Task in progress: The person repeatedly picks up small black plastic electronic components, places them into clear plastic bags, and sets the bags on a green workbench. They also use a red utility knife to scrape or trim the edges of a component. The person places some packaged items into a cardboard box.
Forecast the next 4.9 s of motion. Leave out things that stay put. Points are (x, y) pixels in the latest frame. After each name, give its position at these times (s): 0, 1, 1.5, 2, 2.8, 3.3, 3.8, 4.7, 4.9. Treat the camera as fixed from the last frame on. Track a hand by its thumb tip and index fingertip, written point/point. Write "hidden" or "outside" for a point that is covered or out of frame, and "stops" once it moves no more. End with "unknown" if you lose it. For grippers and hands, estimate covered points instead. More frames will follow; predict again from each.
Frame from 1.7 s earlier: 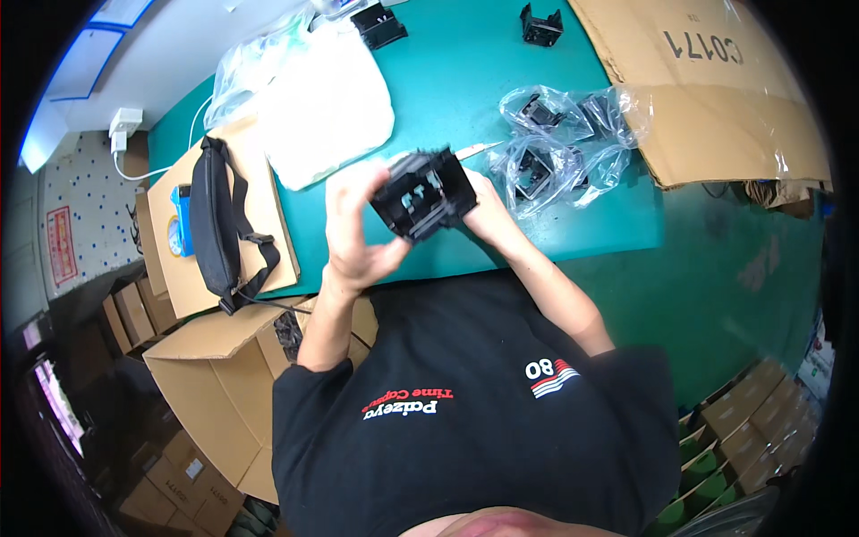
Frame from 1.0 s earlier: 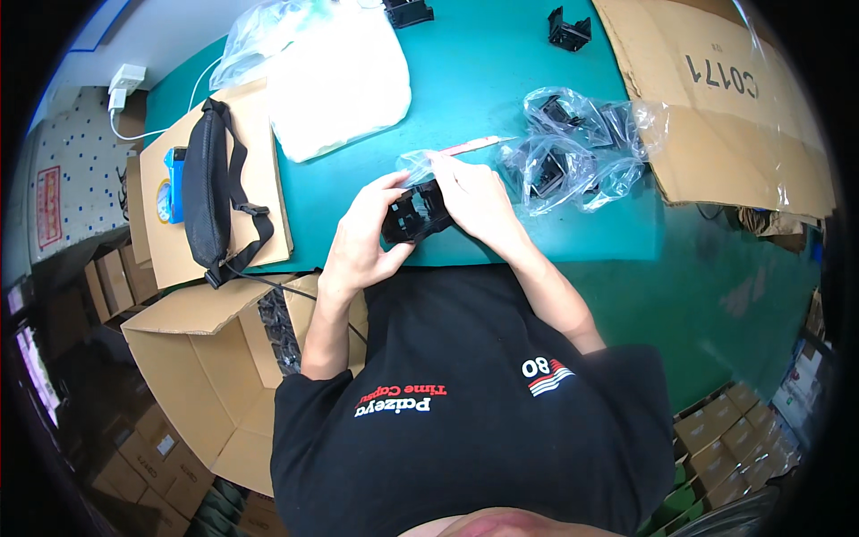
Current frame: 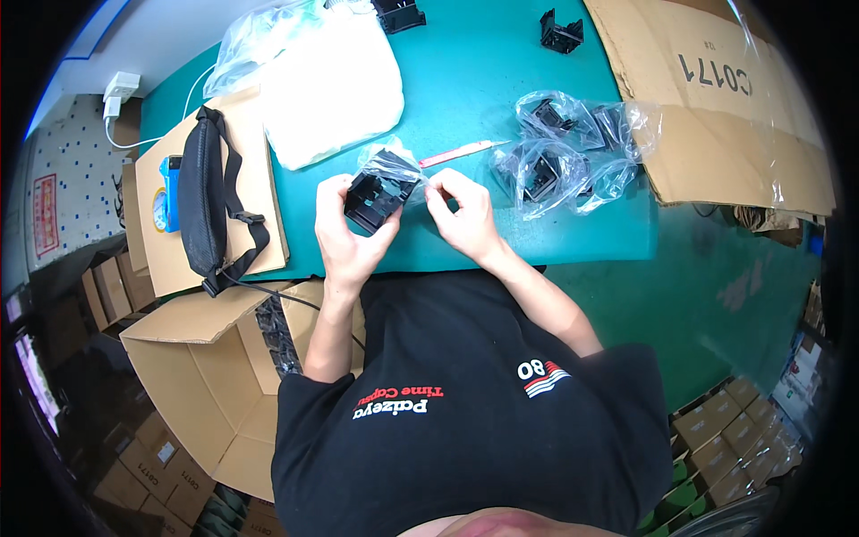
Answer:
black plastic component: (380, 192) (389, 186) (431, 187) (420, 180) (458, 109) (468, 109) (511, 98) stops
clear plastic bag: (391, 168) (392, 172) (427, 171) (421, 171) (460, 107) (471, 111) (512, 96) stops
clear plastic bag: hidden hidden hidden hidden hidden hidden hidden (409, 190) (389, 185)
left hand: (393, 208)/(362, 180) (415, 204)/(369, 176) (395, 199)/(386, 186) (421, 200)/(405, 178) (446, 92)/(430, 101) (390, 114)/(382, 99) (352, 98)/(333, 92) (364, 180)/(368, 166) (353, 178)/(353, 182)
right hand: (425, 194)/(428, 194) (397, 223)/(430, 204) (448, 180)/(458, 187) (428, 198)/(443, 201) (469, 199)/(474, 183) (440, 177)/(443, 147) (434, 129)/(457, 98) (409, 143)/(405, 151) (423, 133)/(443, 113)

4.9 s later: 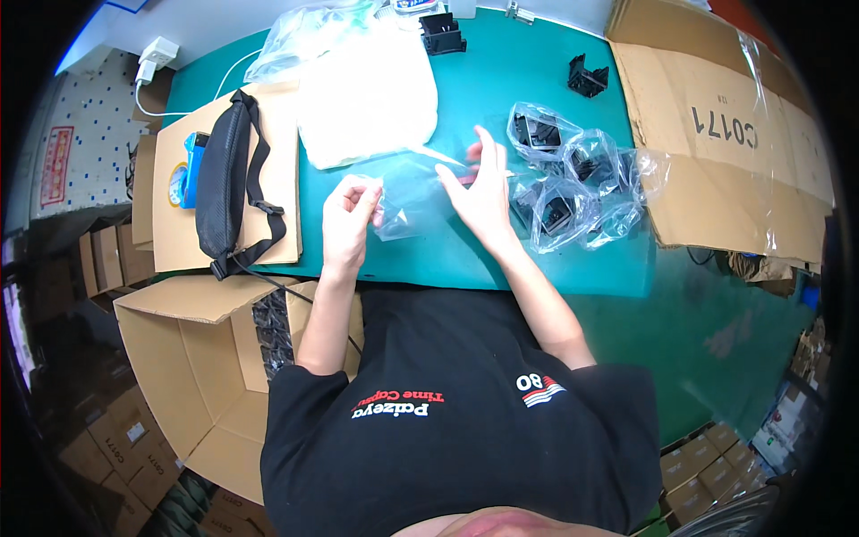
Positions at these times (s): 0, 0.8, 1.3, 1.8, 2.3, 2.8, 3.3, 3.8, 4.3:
black plastic component: (442, 34) (442, 34) (442, 34) (442, 31) (458, 125) (433, 212) (431, 197) (445, 189) (463, 192)
clear plastic bag: (413, 199) (429, 206) (427, 188) (444, 202) (455, 194) (447, 178) (440, 171) (450, 178) (458, 193)
left hand: (380, 186)/(379, 190) (401, 196)/(397, 194) (390, 176)/(392, 160) (442, 41)/(438, 17) (443, 155)/(430, 97) (420, 238)/(428, 192) (422, 222)/(418, 187) (446, 210)/(423, 169) (432, 236)/(435, 213)
right hand: (451, 154)/(472, 139) (457, 194)/(459, 188) (465, 179)/(466, 176) (473, 195)/(452, 175) (471, 181)/(457, 182) (467, 181)/(456, 163) (471, 200)/(479, 192) (447, 206)/(463, 202) (483, 190)/(491, 181)

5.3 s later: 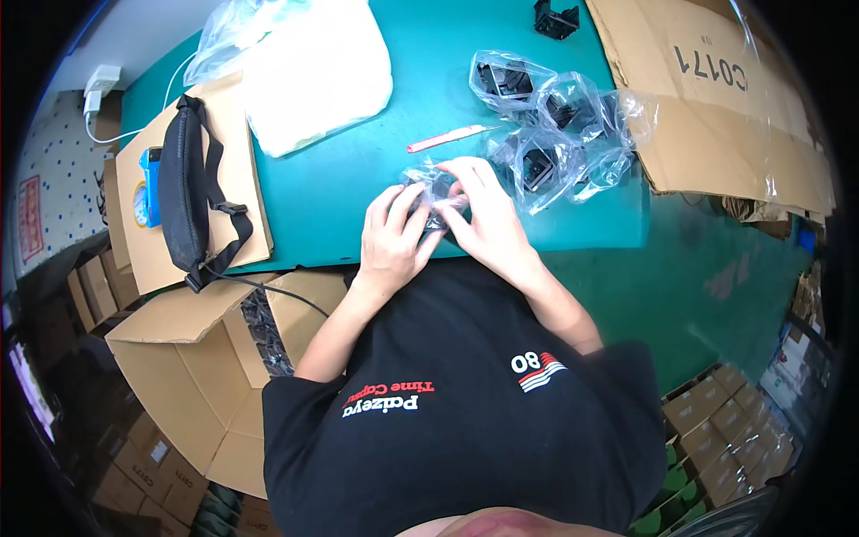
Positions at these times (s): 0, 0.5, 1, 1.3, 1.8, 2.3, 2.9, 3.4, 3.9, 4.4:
black plastic component: (506, 81) (506, 81) (506, 81) (506, 81) (506, 81) (490, 132) (486, 164) (480, 159) (464, 150) (461, 149)
clear plastic bag: (506, 81) (506, 81) (506, 81) (506, 81) (506, 81) (487, 124) (484, 159) (480, 154) (463, 146) (462, 147)
black plastic component: (432, 201) (455, 188) (431, 173) (420, 162) (419, 163) (393, 167) (393, 158) (393, 160) (392, 165) (408, 160)
clear plastic bag: (429, 192) (454, 183) (426, 164) (417, 154) (418, 156) (392, 160) (391, 150) (392, 152) (392, 158) (409, 151)
bagged black component: (537, 165) (531, 166) (477, 156) (471, 166) (467, 170) (441, 169) (441, 162) (437, 159) (428, 156) (427, 157)
left hand: (434, 232)/(425, 206) (454, 214)/(467, 181) (438, 203)/(443, 168) (429, 193)/(441, 157) (455, 205)/(461, 169) (427, 200)/(430, 175) (426, 188)/(433, 160) (433, 195)/(461, 163) (470, 197)/(476, 165) (487, 172)/(485, 157)
right hand: (445, 204)/(441, 168) (500, 208)/(542, 176) (466, 194)/(495, 165) (469, 179)/(474, 174) (491, 158)/(518, 110) (494, 159)/(508, 160) (481, 165)/(481, 132) (478, 155)/(476, 135) (485, 140)/(479, 130) (509, 114)/(502, 121)

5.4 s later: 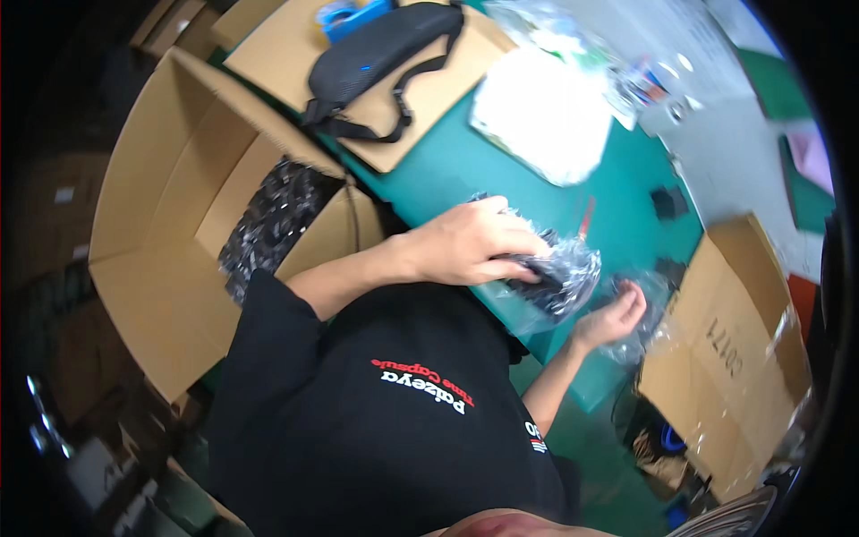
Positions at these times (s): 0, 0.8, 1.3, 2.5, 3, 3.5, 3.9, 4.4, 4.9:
bagged black component: (631, 338) (631, 338) (631, 338) (544, 291) (494, 270) (439, 240) (225, 264) (224, 269) (230, 268)
left hand: (522, 279)/(539, 257) (259, 137)/(259, 137) (281, 118)/(281, 113) (516, 310)/(554, 284) (475, 291)/(479, 273) (444, 260)/(445, 214) (217, 250)/(222, 249) (217, 256)/(214, 256) (223, 258)/(218, 256)
right hand: (633, 292)/(628, 284) (590, 295)/(590, 292) (571, 345)/(611, 367) (546, 289)/(579, 290) (504, 275)/(513, 253) (438, 213)/(442, 205) (478, 208)/(474, 205) (519, 222)/(518, 221) (537, 230)/(533, 229)

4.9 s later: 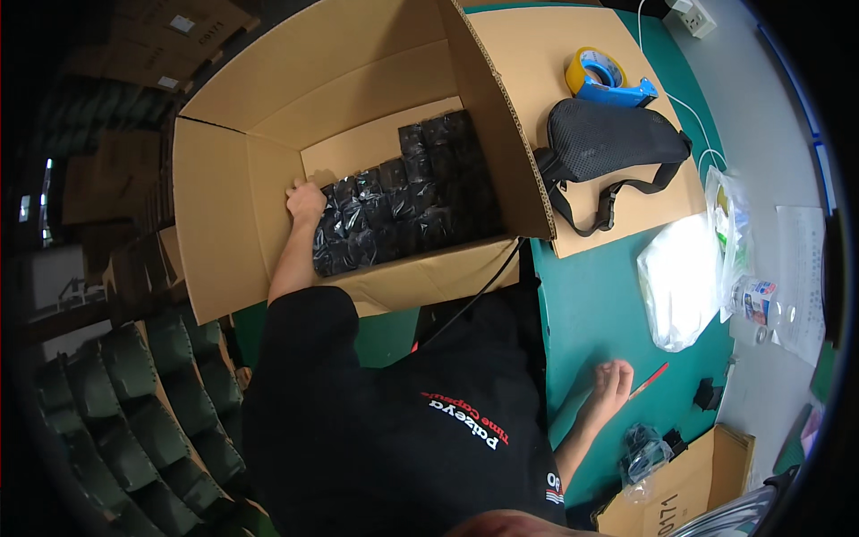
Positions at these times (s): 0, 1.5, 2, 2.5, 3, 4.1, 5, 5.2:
bagged black component: (642, 448) (643, 447) (624, 446) (627, 442) (628, 431) (622, 427) (362, 154) (372, 153)
bagged black component: (640, 481) (640, 481) (640, 481) (638, 470) (623, 467) (626, 443) (382, 147) (390, 153)
left hand: (315, 189)/(311, 183) (441, 211)/(452, 195) (600, 428)/(632, 437) (612, 440)/(633, 439) (610, 422)/(634, 427) (605, 444)/(622, 435) (381, 142)/(376, 135) (394, 144)/(389, 138)
right hand: (617, 364)/(614, 361) (622, 446)/(631, 455) (622, 447)/(622, 451) (626, 466)/(627, 474) (609, 447)/(626, 491) (632, 474)/(640, 461) (635, 424)/(639, 423) (635, 426)/(639, 425)

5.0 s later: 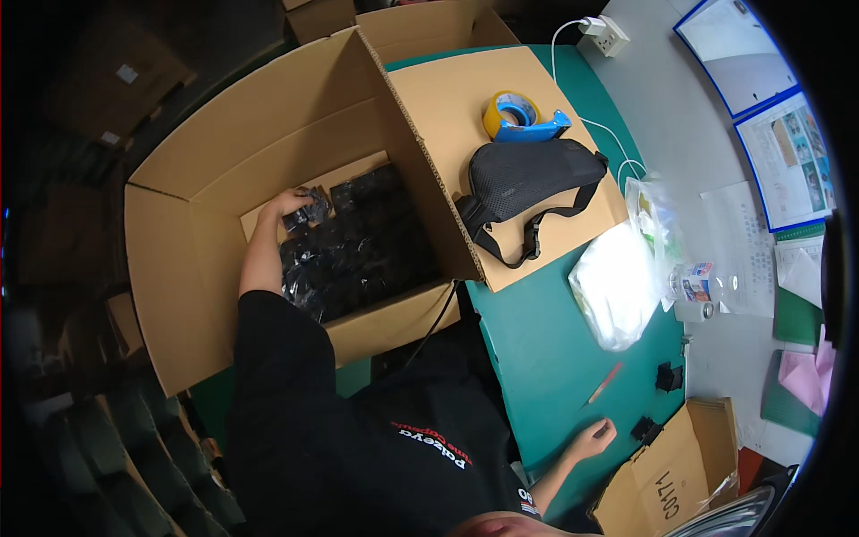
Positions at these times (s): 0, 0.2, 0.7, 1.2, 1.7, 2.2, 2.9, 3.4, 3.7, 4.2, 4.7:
black plastic component: (646, 431) (646, 431) (646, 431) (646, 431) (651, 422) (628, 402) (617, 410) (612, 418) (607, 409) stops
red utility knife: (604, 384) (604, 384) (604, 384) (604, 384) (604, 384) (587, 367) (580, 373) (624, 355) (620, 367) (606, 380) (598, 388)
left hand: (314, 201)/(308, 194) (327, 202)/(321, 196) (328, 203)/(317, 188) (264, 146)/(259, 134) (579, 377)/(594, 381) (589, 347)/(604, 365) (583, 362)/(587, 362) (615, 350)/(620, 348) (614, 368)/(616, 362) (602, 380)/(606, 375) (594, 387)/(603, 382)
right hand: (603, 422)/(607, 420) (604, 424)/(608, 422) (601, 428)/(603, 426) (599, 423)/(601, 424) (648, 414)/(661, 430) (633, 400)/(643, 397) (628, 417)/(635, 408) (591, 424)/(624, 415) (590, 414)/(610, 418) (580, 430)/(609, 427) (580, 405)/(614, 399)

